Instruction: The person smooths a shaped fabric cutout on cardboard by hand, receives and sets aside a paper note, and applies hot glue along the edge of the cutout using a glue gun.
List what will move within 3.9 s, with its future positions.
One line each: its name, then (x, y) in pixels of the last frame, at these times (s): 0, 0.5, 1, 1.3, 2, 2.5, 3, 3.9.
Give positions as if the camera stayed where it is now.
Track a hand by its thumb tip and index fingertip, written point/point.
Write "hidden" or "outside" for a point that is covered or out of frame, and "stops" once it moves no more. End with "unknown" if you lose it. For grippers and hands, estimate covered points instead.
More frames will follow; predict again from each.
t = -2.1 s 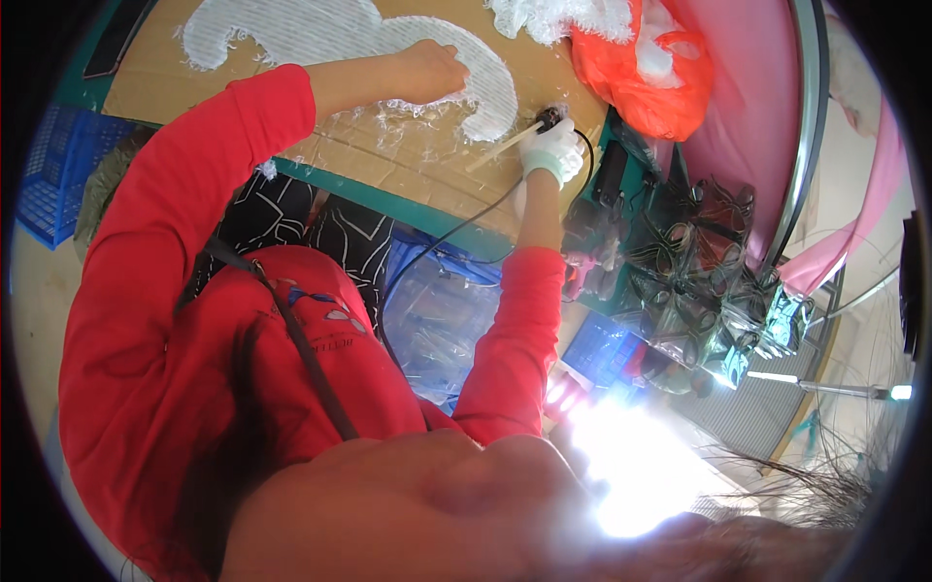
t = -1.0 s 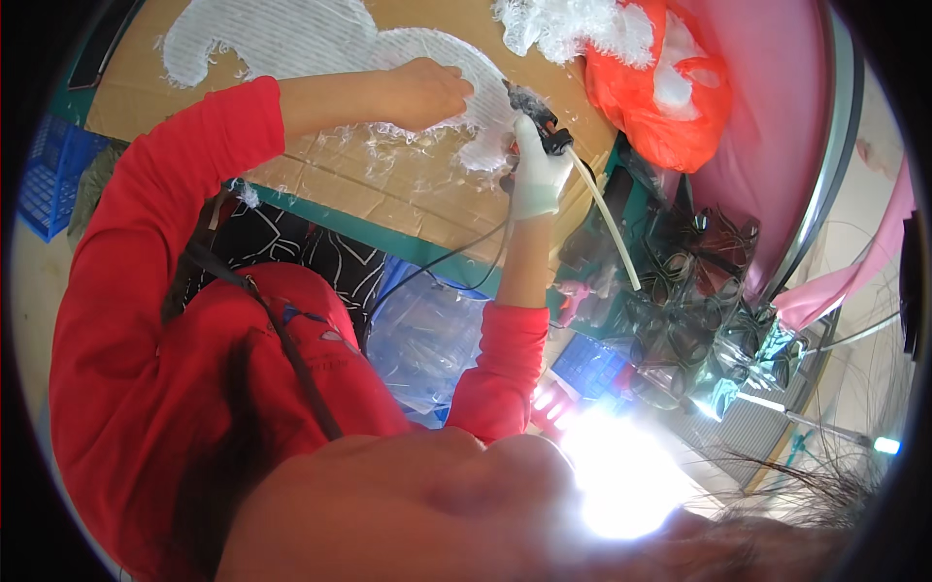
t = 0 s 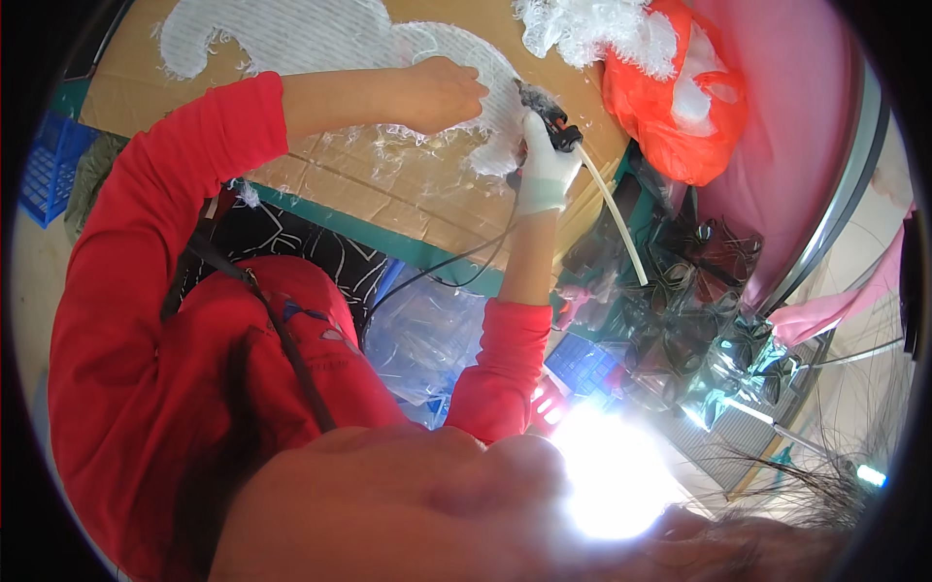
black hot glue gun with glue stick: (552, 119) (551, 123) (552, 130) (552, 126) (555, 137) (562, 151) (554, 142) (554, 147)
left hand: (448, 110)/(454, 110) (446, 111)/(452, 110) (445, 111)/(450, 110) (447, 110)/(451, 110) (446, 109)/(449, 108) (445, 108)/(450, 107) (446, 110)/(480, 108) (440, 109)/(477, 107)
right hand: (530, 113)/(532, 116) (529, 115)/(532, 118) (533, 121)/(535, 124) (531, 119)/(535, 120) (535, 129)/(539, 129) (545, 141)/(547, 148) (536, 133)/(540, 135) (533, 139)/(539, 140)

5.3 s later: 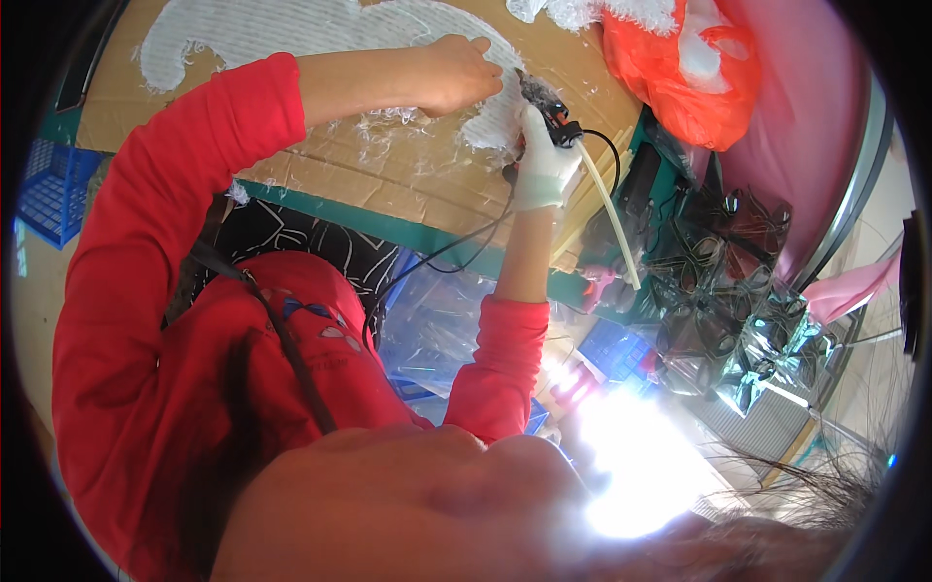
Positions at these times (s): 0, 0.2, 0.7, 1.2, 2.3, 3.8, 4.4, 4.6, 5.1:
black hot glue gun with glue stick: (552, 112) (554, 115) (559, 125) (554, 124) (553, 132) (551, 139) (553, 143) stops
left hand: (436, 87)/(473, 82) (431, 86)/(471, 80) (432, 89)/(477, 80) (435, 85)/(476, 83) (431, 85)/(476, 84) (436, 90)/(477, 87) (439, 92)/(474, 88) (441, 92)/(476, 88) (437, 93)/(497, 96)
right hand: (525, 108)/(534, 108) (526, 111)/(535, 110) (534, 118)/(541, 119) (531, 116)/(537, 117) (529, 127)/(536, 127) (526, 135)/(532, 137) (530, 137)/(529, 139) stops

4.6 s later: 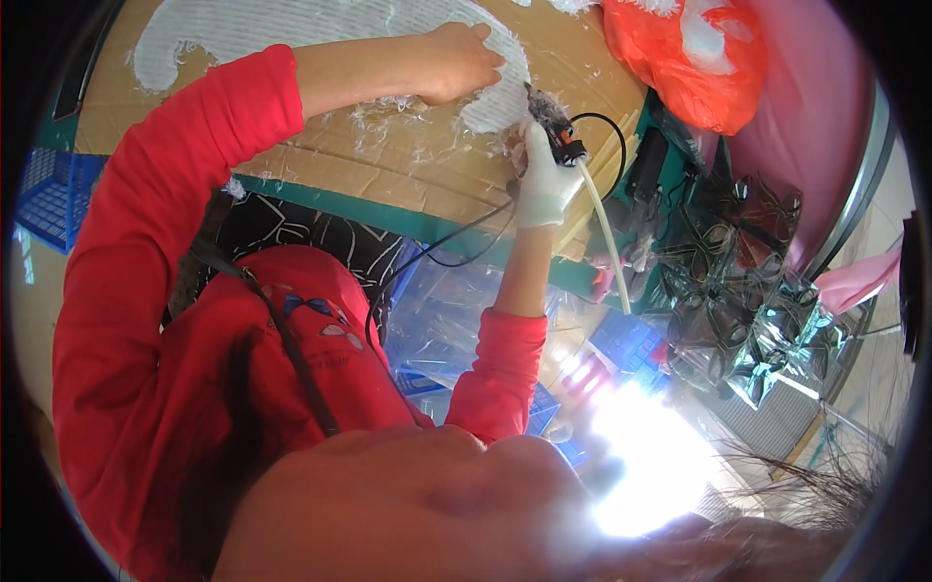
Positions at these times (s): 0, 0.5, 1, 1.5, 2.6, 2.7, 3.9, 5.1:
black hot glue gun with glue stick: (555, 127) (552, 132) (553, 137) (553, 142) (550, 143) (546, 145) (550, 152) (541, 158)
left hand: (440, 80)/(476, 75) (437, 81)/(497, 83) stops
right hand: (534, 123)/(530, 125) (533, 128)/(533, 128) (532, 134)/(535, 136) (533, 137)/(538, 139) (529, 140)/(541, 149) (526, 140)/(540, 149) (527, 147)/(540, 152) (515, 159)/(524, 155)

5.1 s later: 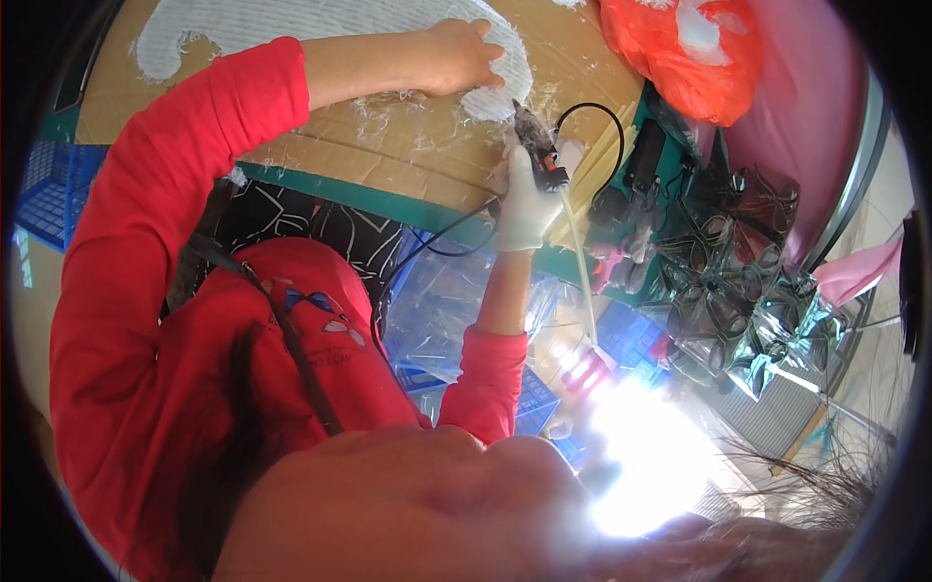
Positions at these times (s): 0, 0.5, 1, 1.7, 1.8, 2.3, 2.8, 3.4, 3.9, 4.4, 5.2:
black hot glue gun with glue stick: (540, 148) (533, 153) (528, 154) (516, 160) (520, 162) (516, 164) (500, 152) (510, 159) (517, 159) (510, 158) (521, 158)
left hand: (438, 76)/(495, 79) (444, 77)/(493, 81) (468, 86)/(489, 83) (469, 87)/(493, 84) (469, 87)/(493, 84) (473, 87)/(487, 85) (475, 81)/(488, 84) (475, 86)/(487, 85) (479, 93)/(476, 83) (479, 81)/(482, 76) (479, 78)/(482, 78)
right hand: (515, 149)/(523, 146) (508, 152)/(515, 148) (501, 154)/(506, 150) (490, 163)/(499, 156) (494, 165)/(504, 157) (493, 167)/(501, 164) (473, 155)/(478, 154) (486, 163)/(495, 162) (489, 162)/(496, 159) (485, 159)/(492, 161) (493, 158)/(503, 161)

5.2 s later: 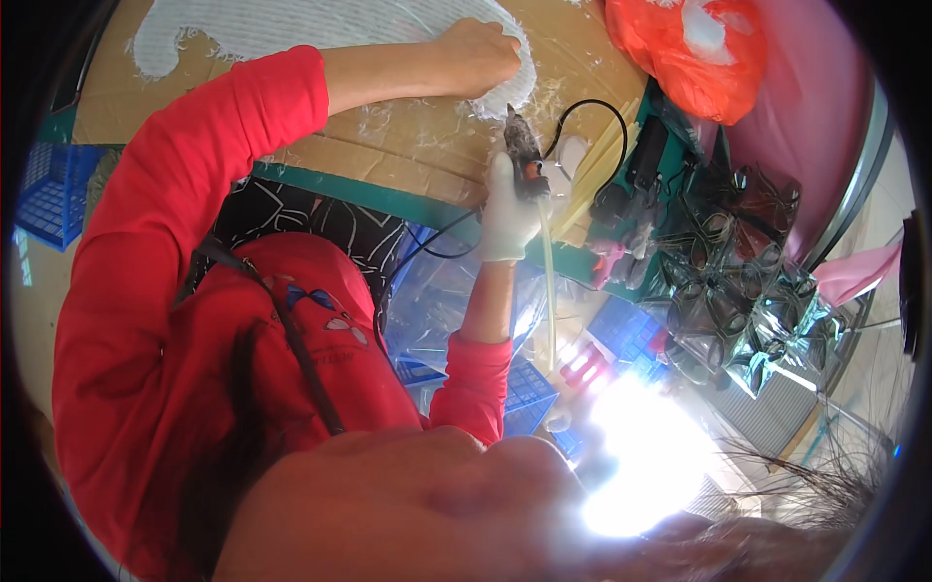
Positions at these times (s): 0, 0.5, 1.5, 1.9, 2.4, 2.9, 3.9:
black hot glue gun with glue stick: (524, 154) (508, 161) (498, 161) (491, 160) (491, 158) (503, 160) (509, 140)
right hand: (496, 154)/(507, 158) (482, 161)/(493, 166) (473, 163)/(488, 163) (465, 163)/(482, 165) (462, 161)/(479, 159) (478, 162)/(488, 162) (482, 143)/(492, 141)

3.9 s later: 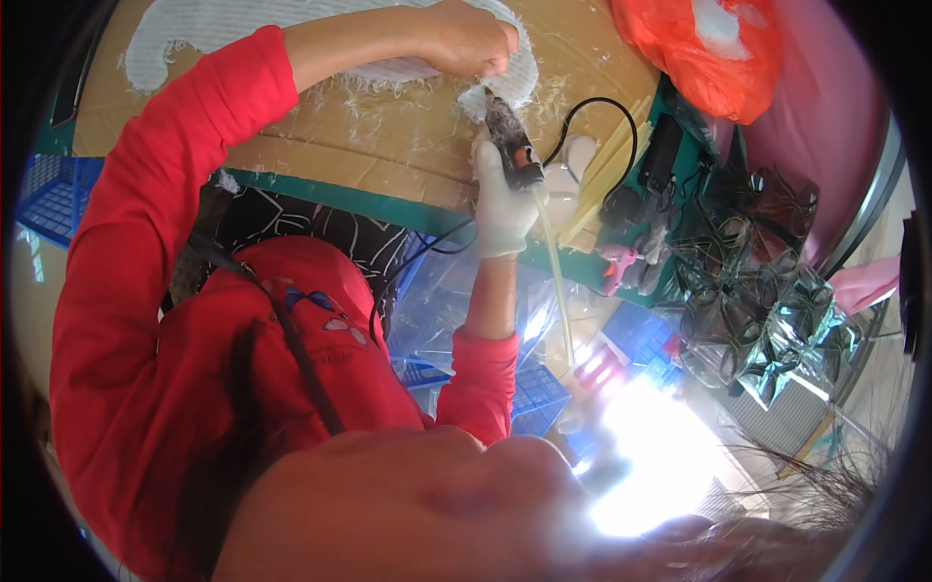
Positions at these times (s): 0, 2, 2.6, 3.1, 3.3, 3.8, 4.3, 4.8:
black hot glue gun with glue stick: (511, 141) (500, 150) (506, 144) (501, 148) (503, 153) (508, 157) (495, 157) (554, 159)
left hand: (476, 68)/(490, 71) (481, 69)/(493, 70) (484, 68)/(493, 70) (477, 76)/(495, 71) (475, 75)/(493, 69) (479, 72)/(494, 70) (487, 68)/(491, 70) (510, 85)/(532, 64)
right hand: (482, 145)/(493, 143) (473, 152)/(489, 153) (478, 149)/(492, 150) (473, 154)/(493, 153) (474, 156)/(491, 155) (475, 159)/(491, 159) (472, 162)/(487, 162) (528, 165)/(531, 154)

